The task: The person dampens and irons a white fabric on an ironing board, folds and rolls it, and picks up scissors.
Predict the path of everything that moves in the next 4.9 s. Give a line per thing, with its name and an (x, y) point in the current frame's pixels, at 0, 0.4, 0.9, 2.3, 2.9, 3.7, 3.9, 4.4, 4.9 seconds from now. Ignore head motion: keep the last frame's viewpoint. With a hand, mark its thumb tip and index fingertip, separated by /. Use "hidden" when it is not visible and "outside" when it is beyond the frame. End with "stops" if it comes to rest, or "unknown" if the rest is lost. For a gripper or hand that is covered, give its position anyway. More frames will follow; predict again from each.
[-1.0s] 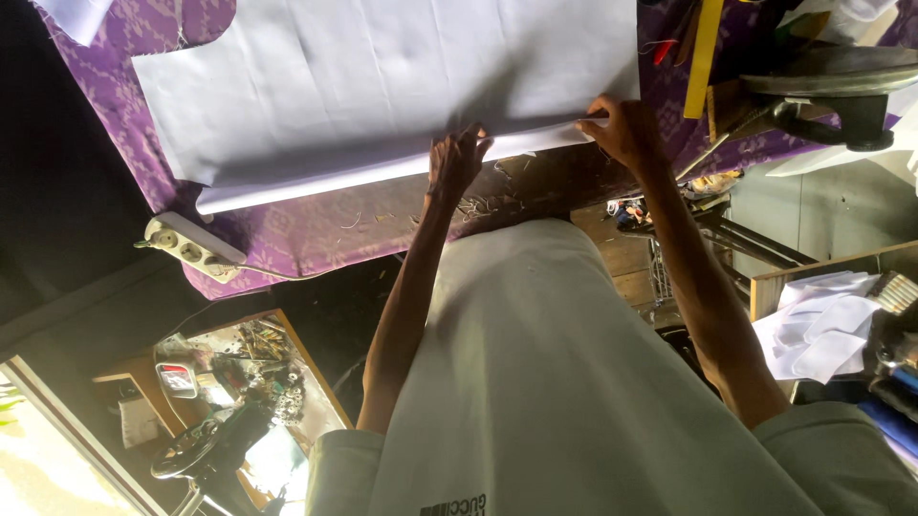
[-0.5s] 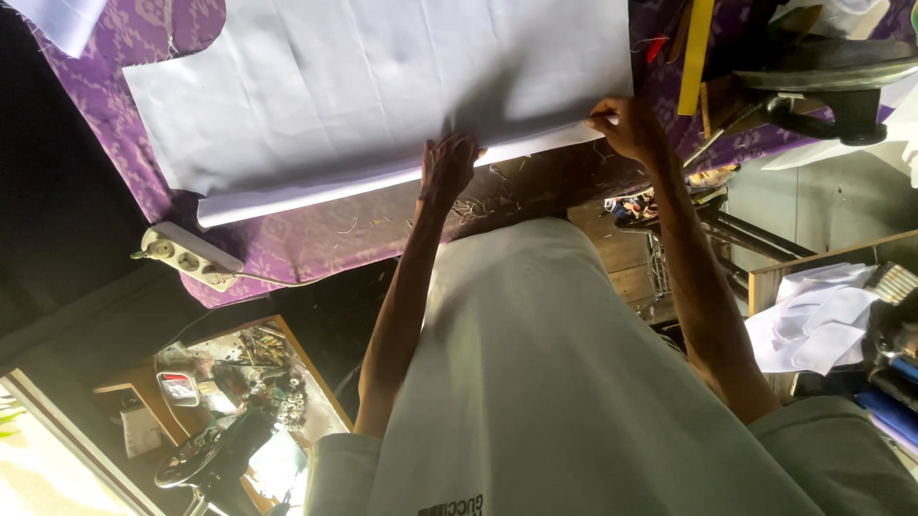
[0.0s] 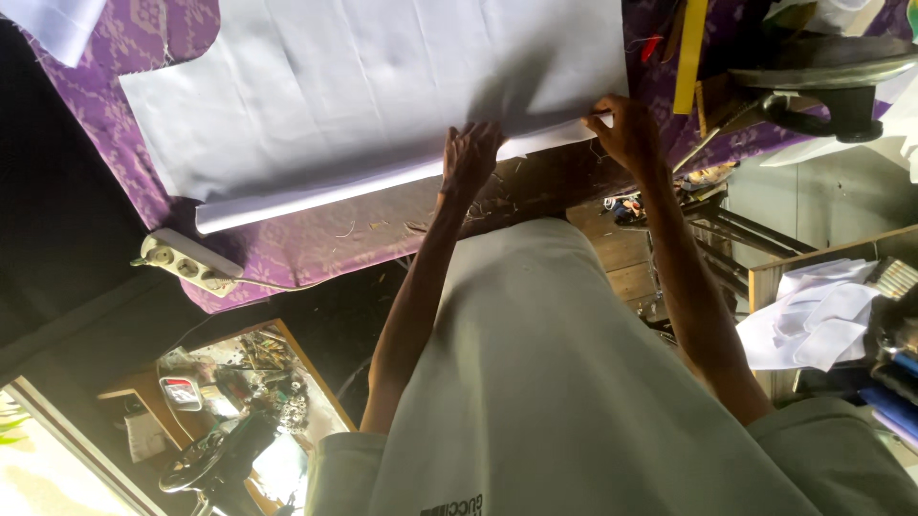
white fabric panel: (390, 89) (398, 92) (398, 91) (391, 91) (384, 89) (385, 94) (389, 91) (382, 92) (369, 95)
left hand: (506, 137)/(499, 134) (509, 136)/(498, 138) (534, 167)/(533, 130) (403, 175)/(388, 151) (316, 200)/(310, 196) (235, 210)/(223, 213) (239, 206)/(217, 209) (234, 202)/(201, 207) (376, 180)/(365, 179)
right hand: (583, 118)/(595, 110) (545, 153)/(551, 117) (532, 172)/(542, 127) (546, 166)/(554, 122) (542, 167)/(555, 121) (528, 170)/(546, 120) (528, 172)/(547, 120) (526, 172)/(545, 122) (533, 168)/(548, 120)

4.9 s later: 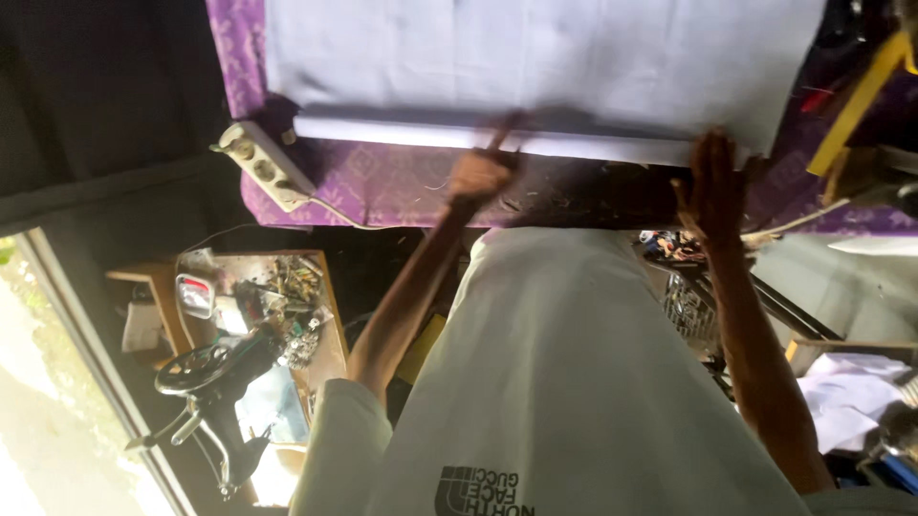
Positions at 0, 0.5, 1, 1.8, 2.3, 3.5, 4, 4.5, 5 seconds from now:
white fabric panel: (534, 50) (539, 43) (539, 45) (528, 70) (531, 66) (522, 74) (523, 90) (483, 88) (485, 84)
black-handled scissors: hidden hidden hidden hidden hidden hidden hidden (825, 201) (591, 213)
left hand: (502, 140)/(493, 137) (550, 163)/(547, 112) (489, 144)/(478, 106) (525, 182)/(535, 168) (531, 181)/(540, 160) (411, 188)/(423, 169) (412, 191)/(419, 176) (381, 191)/(383, 172) (353, 163)/(357, 161)
right hand: (672, 179)/(703, 136) (675, 178)/(703, 137) (678, 168)/(699, 134) (608, 185)/(609, 181) (609, 183)/(608, 166) (833, 44)/(858, 14) (812, 31)/outside (798, 235)/(820, 241) (616, 215)/(631, 190)

